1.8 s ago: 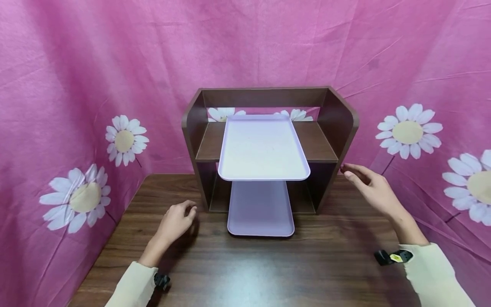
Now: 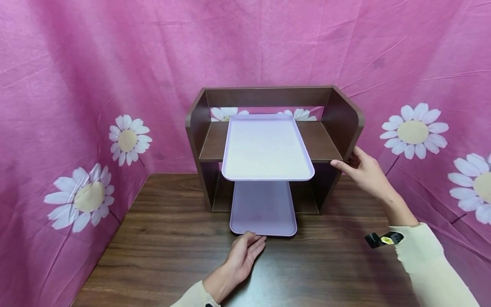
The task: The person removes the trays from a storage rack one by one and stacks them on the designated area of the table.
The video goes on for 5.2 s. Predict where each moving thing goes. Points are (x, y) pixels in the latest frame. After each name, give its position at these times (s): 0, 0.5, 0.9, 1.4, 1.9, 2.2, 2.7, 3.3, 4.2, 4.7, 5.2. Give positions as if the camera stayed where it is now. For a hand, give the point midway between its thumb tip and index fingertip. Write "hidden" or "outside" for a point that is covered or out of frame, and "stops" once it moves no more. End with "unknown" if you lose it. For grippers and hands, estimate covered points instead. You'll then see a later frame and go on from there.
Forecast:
lavender plastic tray: (262, 201) (260, 200) (258, 199) (257, 199) (256, 199) (257, 200) (259, 201) (262, 205) (266, 214) (267, 218) (270, 229)
left hand: (260, 237) (255, 230) (247, 225) (243, 224) (242, 221) (242, 220) (240, 219) (229, 214) (219, 215) (216, 214) (220, 222)

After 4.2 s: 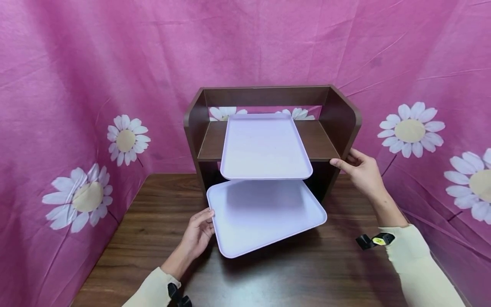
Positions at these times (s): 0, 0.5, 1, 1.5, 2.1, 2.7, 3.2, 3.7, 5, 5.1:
lavender plastic tray: (265, 213) (266, 216) (269, 227) (272, 239) (270, 251) stops
left hand: (218, 215) (215, 213) (219, 222) (224, 233) (225, 242) (225, 245) (228, 246) (226, 245) (220, 229) (221, 225)

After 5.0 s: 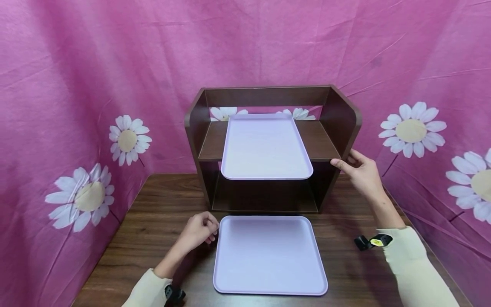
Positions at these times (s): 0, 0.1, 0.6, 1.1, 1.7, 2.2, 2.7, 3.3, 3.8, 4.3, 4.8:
left hand: (221, 229) (222, 225) (238, 202) (257, 184) (260, 171) (255, 168) (254, 168) (249, 167) (245, 170) (236, 174) (231, 173)

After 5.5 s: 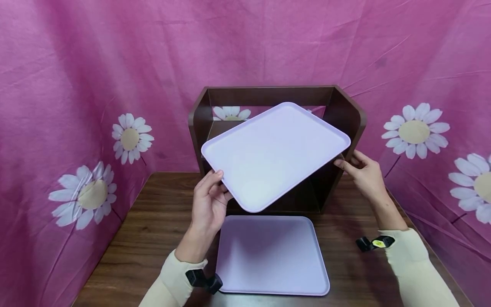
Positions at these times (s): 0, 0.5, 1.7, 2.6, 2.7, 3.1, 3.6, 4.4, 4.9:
lavender plastic tray with pale center: (276, 153) (279, 155) (279, 171) (274, 196) (273, 200) (272, 213) (270, 223) (267, 239) (270, 248)
left hand: (227, 171) (220, 168) (207, 175) (209, 192) (210, 194) (214, 206) (217, 219) (221, 232) (225, 241)
right hand: (345, 155) (347, 157) (358, 159) (348, 154) stops

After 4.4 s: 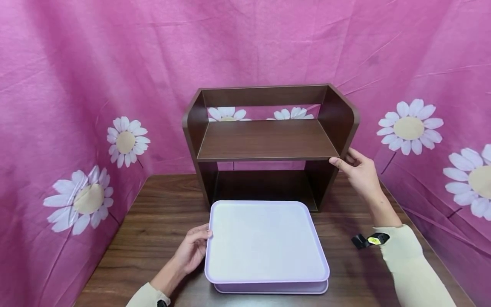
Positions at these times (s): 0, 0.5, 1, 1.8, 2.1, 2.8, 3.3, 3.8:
lavender plastic tray with pale center: (264, 239) (267, 247) (270, 249) (269, 249) (268, 250) (268, 250) (268, 251) hidden
left hand: (218, 233) (222, 242) (226, 243) (226, 244) (228, 244) (226, 249) (222, 250) unknown

